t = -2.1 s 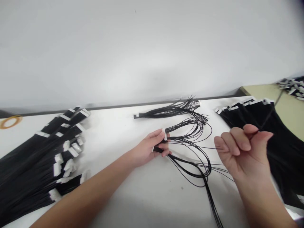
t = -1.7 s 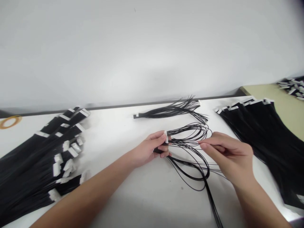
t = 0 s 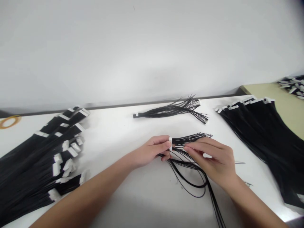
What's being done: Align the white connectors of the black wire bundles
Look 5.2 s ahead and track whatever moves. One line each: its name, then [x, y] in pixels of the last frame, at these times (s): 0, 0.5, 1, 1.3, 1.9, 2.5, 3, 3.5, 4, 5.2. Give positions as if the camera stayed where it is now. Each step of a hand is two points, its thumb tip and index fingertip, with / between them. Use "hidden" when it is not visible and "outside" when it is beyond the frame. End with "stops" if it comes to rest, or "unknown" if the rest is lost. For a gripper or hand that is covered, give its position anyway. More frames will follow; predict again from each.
looped black wire harness with white connectors: [186, 157] [186, 158] [183, 141] [183, 138] [184, 141] [185, 142] [185, 144] stops
left hand: [172, 142]/[169, 151] [173, 143]/[169, 152] [161, 129]/[164, 136] [160, 128]/[164, 134] [161, 130]/[166, 136] [162, 132]/[168, 138] [164, 133]/[169, 140] [165, 133]/[170, 140] [164, 133]/[169, 139] [164, 132]/[168, 142]
right hand: [190, 148]/[187, 149] [190, 150]/[186, 151] [207, 131]/[204, 136] [182, 152]/[179, 150] [174, 156]/[170, 152] [172, 156]/[165, 151] [172, 156]/[167, 154] [173, 154]/[170, 154] [174, 153]/[171, 149] [247, 123]/[238, 125]

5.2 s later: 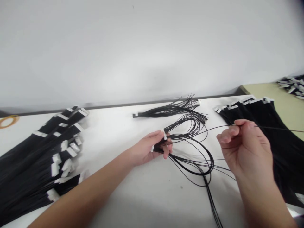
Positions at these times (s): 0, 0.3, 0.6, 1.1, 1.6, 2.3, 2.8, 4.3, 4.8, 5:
looped black wire harness with white connectors: [186, 144] [185, 145] [186, 147] [186, 149] [187, 152] [187, 154] [188, 155] [190, 153] [187, 139] [194, 144]
left hand: [164, 132]/[168, 142] [164, 132]/[168, 141] [165, 133]/[169, 141] [169, 136]/[170, 145] [170, 139]/[169, 147] [172, 142]/[168, 153] [173, 144]/[168, 155] [170, 144]/[172, 148] [164, 145]/[170, 148] [171, 150]/[180, 155]
right hand: [247, 122]/[238, 125] [266, 121]/[251, 121] [230, 134]/[232, 132] [200, 146]/[203, 151] [197, 145]/[199, 151] [197, 147]/[205, 156] [197, 149]/[203, 157] [211, 138]/[205, 132] [183, 164]/[180, 164] [183, 166]/[178, 165]

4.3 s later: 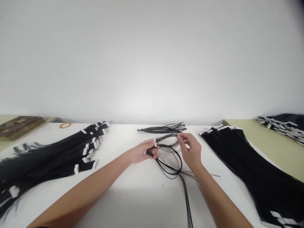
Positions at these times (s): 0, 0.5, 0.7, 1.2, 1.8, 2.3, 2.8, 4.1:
looped black wire harness with white connectors: [168, 149] [167, 140] [170, 143] [167, 145] [166, 146] [166, 144] [168, 145] [170, 147]
right hand: [179, 139]/[178, 137] [163, 157]/[162, 160] [162, 157]/[161, 160] [162, 157]/[158, 158] [165, 154]/[161, 155] [163, 151]/[159, 151] [164, 158]/[163, 156] [184, 140]/[183, 139]

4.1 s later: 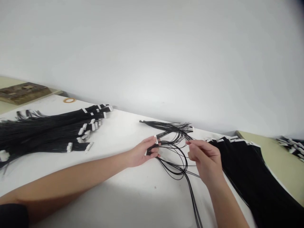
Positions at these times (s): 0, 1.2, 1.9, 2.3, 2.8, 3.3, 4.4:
looped black wire harness with white connectors: [172, 148] [175, 152] [173, 161] [173, 162] [171, 162] [171, 162] [171, 144]
left hand: [157, 137]/[159, 143] [158, 139]/[162, 148] [161, 146]/[164, 155] [161, 146]/[164, 157] [162, 146]/[164, 155] [162, 147]/[163, 155] [154, 134]/[157, 139]

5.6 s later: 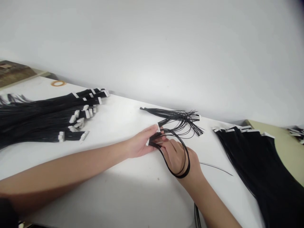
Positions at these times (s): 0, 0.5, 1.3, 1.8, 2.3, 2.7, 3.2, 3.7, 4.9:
looped black wire harness with white connectors: [174, 134] [175, 135] [178, 138] [179, 144] [180, 148] stops
left hand: [158, 126]/[160, 131] [158, 126]/[160, 131] [160, 126]/[162, 133] [162, 129]/[165, 138] [163, 133]/[165, 141] [163, 133]/[165, 142] [165, 136]/[163, 145] [166, 139]/[163, 147] [166, 141]/[167, 147]
right hand: [168, 146]/[167, 151] [168, 146]/[167, 149] [230, 129]/[224, 126] [231, 123]/[227, 122] [189, 140]/[188, 143] [188, 140]/[187, 144] [187, 142]/[189, 150] [190, 142]/[190, 150] [189, 141]/[191, 151]

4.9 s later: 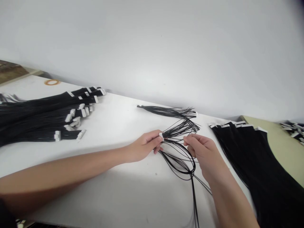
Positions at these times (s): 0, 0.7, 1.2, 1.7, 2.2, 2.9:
looped black wire harness with white connectors: [178, 146] [175, 151] [174, 152] [174, 133] [174, 133] [173, 139]
left hand: [162, 137]/[164, 143] [163, 137]/[163, 145] [163, 137]/[161, 145] [155, 123]/[159, 129] [155, 125]/[159, 132] [158, 128]/[161, 133]
right hand: [185, 137]/[187, 146] [175, 141]/[172, 143] [173, 142]/[171, 144] [195, 130]/[194, 133] [164, 145]/[159, 144] [162, 144]/[158, 143]

